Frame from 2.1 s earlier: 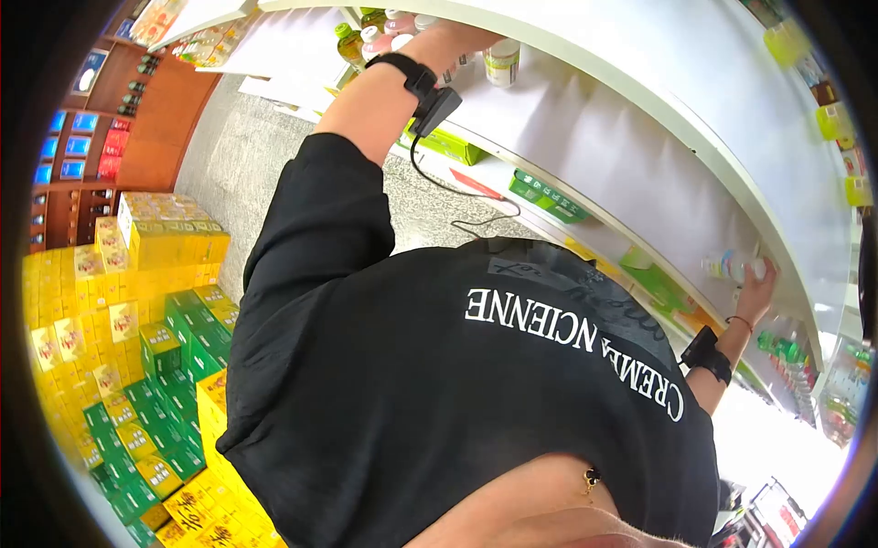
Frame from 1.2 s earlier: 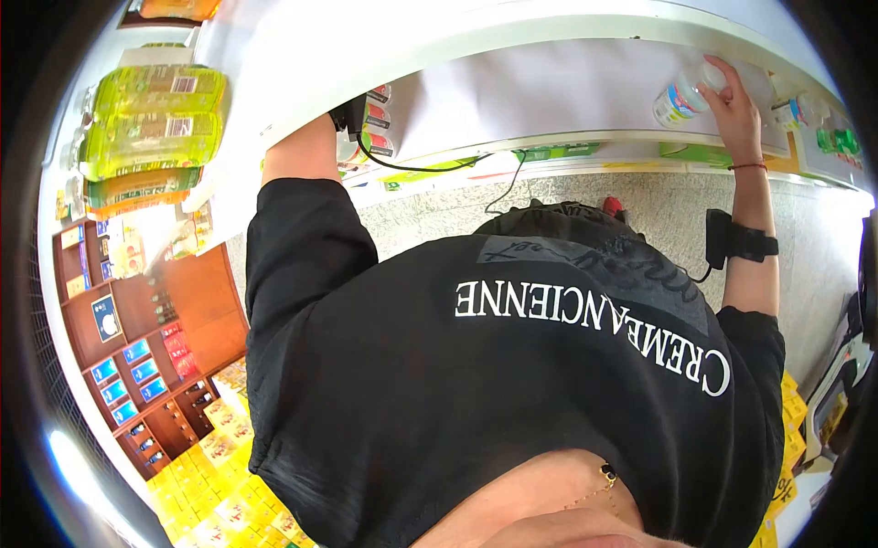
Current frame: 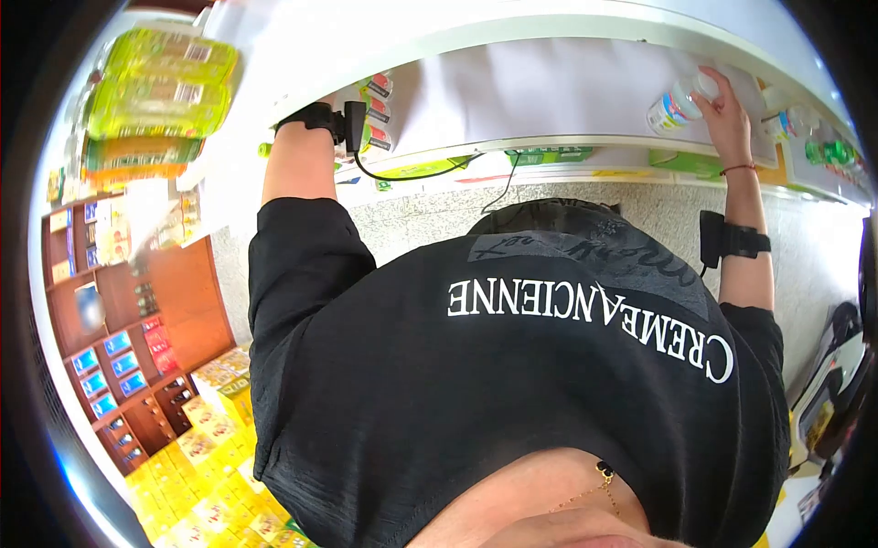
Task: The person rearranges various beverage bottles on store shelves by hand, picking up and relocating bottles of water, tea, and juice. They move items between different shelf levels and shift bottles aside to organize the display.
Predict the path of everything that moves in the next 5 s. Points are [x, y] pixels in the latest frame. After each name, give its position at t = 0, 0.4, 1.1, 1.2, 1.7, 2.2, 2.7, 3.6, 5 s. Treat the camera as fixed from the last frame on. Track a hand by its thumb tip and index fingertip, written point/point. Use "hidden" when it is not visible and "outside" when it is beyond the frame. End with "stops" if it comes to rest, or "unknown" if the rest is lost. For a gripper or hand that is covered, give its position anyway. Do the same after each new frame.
clear bottle with blue label: [682, 104] [627, 99] [386, 130] [385, 127] [378, 135] [383, 123] stops
clear bottle with blue label: [787, 125] [787, 125] hidden hidden hidden hidden [789, 129] [485, 76] [373, 102]
right hand: [694, 95]/[700, 71] [629, 90]/[630, 59] [370, 124]/[359, 95] [369, 124]/[359, 95] [351, 137]/[349, 102] [544, 83]/[535, 57] [805, 103]/[812, 102] [479, 48]/[475, 16] [478, 88]/[478, 71]

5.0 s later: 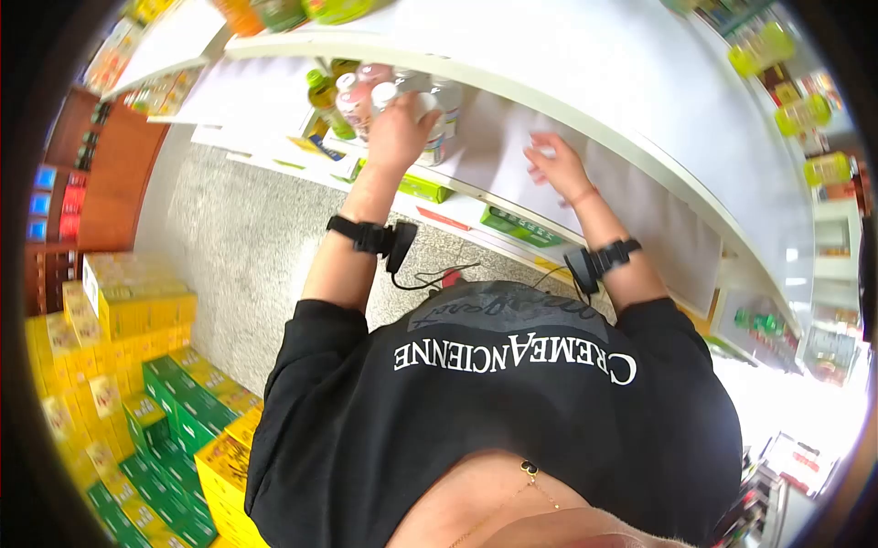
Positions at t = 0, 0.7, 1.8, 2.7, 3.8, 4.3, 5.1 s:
white yogurt drink bottle: hidden hidden [834, 344] [834, 344] [838, 310] [839, 295] [839, 295]
left hand: [437, 112]/[416, 98] [534, 164]/[505, 127] [797, 390]/[808, 381] [813, 361]/[826, 339] [823, 351]/[828, 333] [817, 354]/[820, 340] [813, 354]/[818, 335]
right hand: [528, 152]/[533, 138] [681, 390]/[682, 383] [721, 449]/[721, 443] [791, 394]/[799, 382] [812, 377]/[822, 365] [812, 371]/[816, 364] [817, 366]/[829, 357]

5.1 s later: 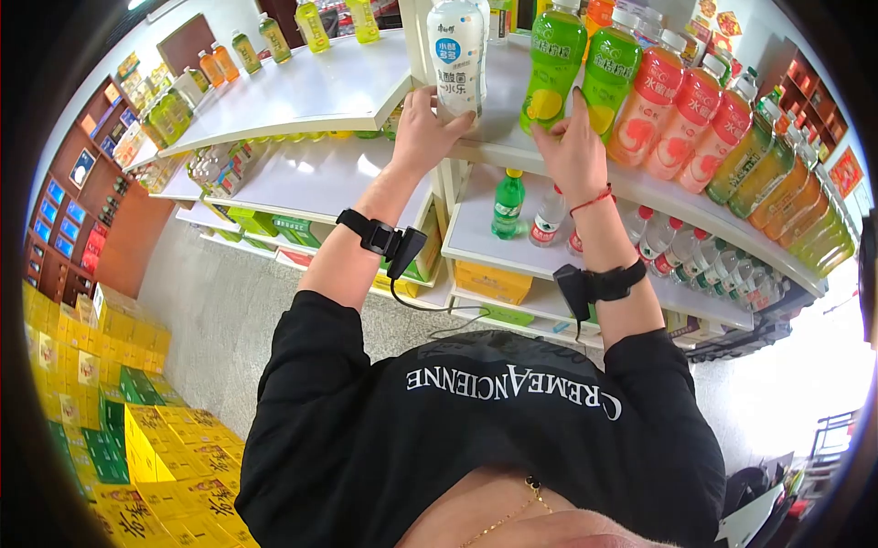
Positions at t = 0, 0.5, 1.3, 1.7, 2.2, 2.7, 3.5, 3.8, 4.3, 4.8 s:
green lemon drink bottle: [553, 67] [548, 70] [508, 66] stops
green lemon drink bottle: [608, 77] [608, 77] [596, 74] [604, 83] [559, 60] [538, 51] [502, 14] [535, 45] stops
pink peach drink bottle: [648, 103] [648, 103] [648, 103] [648, 103] [648, 103] [648, 103] [648, 103] [648, 103] [650, 98] [613, 89]
left hand: [470, 119]/[436, 95] [470, 119]/[436, 92] [468, 121]/[434, 90] [467, 122]/[435, 92] [466, 122]/[434, 92] [466, 120]/[434, 90] [466, 122]/[436, 93] [460, 121]/[428, 92] [646, 161]/[618, 120] [623, 141]/[588, 122]
right hand: [535, 129]/[570, 96] [526, 106]/[564, 108] [526, 121]/[570, 110] [580, 128]/[606, 130] [542, 103]/[576, 98] [528, 98]/[547, 87] [523, 94]/[520, 81] [546, 114]/[544, 89] [673, 178]/[683, 161] [671, 172]/[684, 157]

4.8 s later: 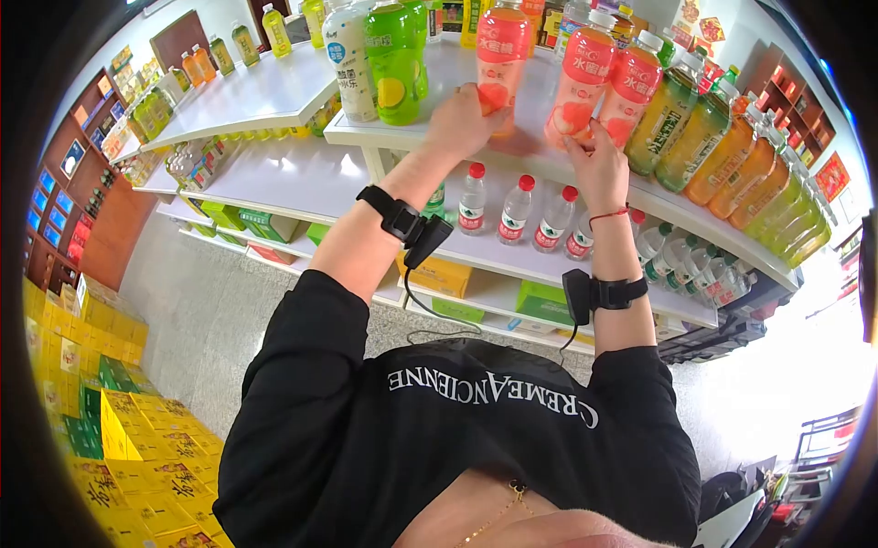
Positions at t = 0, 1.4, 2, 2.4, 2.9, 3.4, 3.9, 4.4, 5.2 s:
pink peach drink bottle: [501, 64] [446, 56] [439, 57] stops
pink peach drink bottle: [580, 82] [576, 83] [562, 76] [536, 68] [497, 69] [494, 56] [469, 46] [466, 44] [462, 42]
pink peach drink bottle: [628, 93] [628, 93] [628, 93] [628, 93] [628, 93] [628, 93] [628, 93] [628, 93] [596, 85]
left hand: [509, 113]/[477, 100] [461, 111]/[426, 95] [451, 108]/[418, 94] [448, 111]/[416, 95] [446, 112]/[416, 91] [445, 113]/[416, 89] [449, 116]/[416, 88] [500, 125]/[482, 88] [599, 122]/[577, 97]
right hand: [567, 139]/[587, 124] [566, 136]/[588, 118] [552, 124]/[577, 109] [526, 106]/[549, 104] [503, 93]/[528, 79] [495, 90]/[504, 81] [453, 83]/[454, 68] [561, 144]/[554, 127] [588, 132]/[598, 106]

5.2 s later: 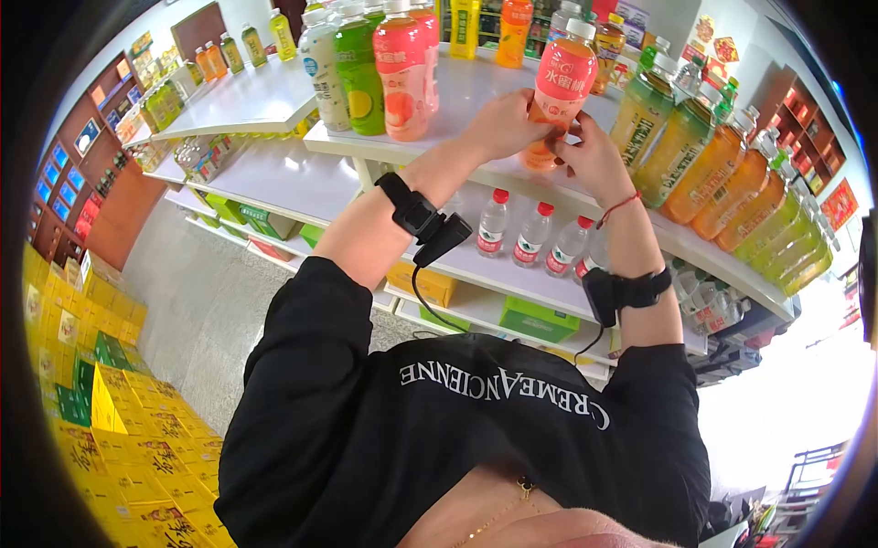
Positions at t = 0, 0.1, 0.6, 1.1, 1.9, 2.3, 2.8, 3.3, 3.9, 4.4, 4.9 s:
pink peach drink bottle: [560, 93] [539, 88] [492, 53] [450, 39] [446, 49] [446, 49] [446, 49] [446, 49] hidden hidden hidden
green-label jasmine tea bottle: [641, 118] [641, 118] [641, 118] [641, 118] [641, 118] [641, 118] [642, 118] [515, 78] [471, 80] [452, 77] [445, 73]
green-label jasmine tea bottle: [676, 147] [676, 147] [676, 147] [676, 147] [676, 147] [676, 147] [676, 147] [676, 147] [676, 147] [676, 147] [656, 138]
left hand: [559, 132]/[542, 106] [544, 125]/[529, 102] [435, 135]/[421, 107] [405, 142]/[387, 123] [403, 138]/[389, 124] [557, 164]/[549, 124] [638, 168]/[605, 135] [528, 120]/[491, 96] [489, 122]/[447, 101] [468, 118]/[425, 86] [457, 122]/[416, 93]
right hand: [549, 143]/[566, 116] [533, 137]/[551, 108] [478, 79]/[489, 75] [439, 70]/[444, 64] [456, 77]/[465, 70] [620, 170]/[623, 153] [655, 199]/[684, 175] [656, 199]/[686, 174] [652, 187]/[681, 166] [643, 179]/[672, 162] [638, 173]/[644, 164]

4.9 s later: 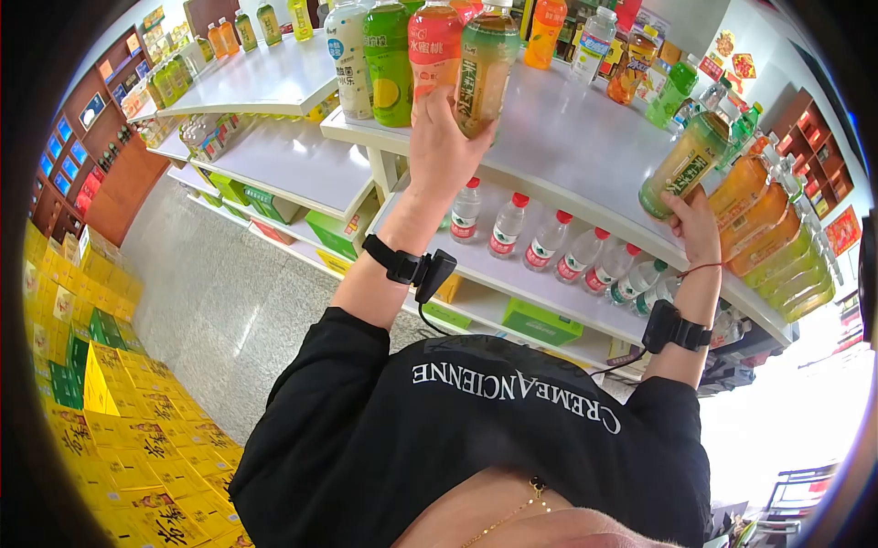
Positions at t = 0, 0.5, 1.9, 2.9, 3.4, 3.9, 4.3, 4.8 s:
green-label jasmine tea bottle: [687, 162] [615, 103] [508, 52] [665, 137] stops
orange honey tea bottle: [739, 189] [739, 189] [739, 189] [739, 189] [737, 189] [616, 111] [572, 99] [554, 94]
left hand: [491, 124]/[451, 89] [495, 131]/[455, 111] [488, 144]/[454, 117] [711, 236]/[699, 181] [718, 236]/[701, 202] [619, 164]/[586, 133] [584, 147]/[542, 115] [567, 141]/[524, 114]
right hand: [666, 194]/[670, 185] [598, 141]/[603, 137] [496, 104]/[492, 84] [737, 274]/[748, 260] [730, 264]/[750, 247] stops

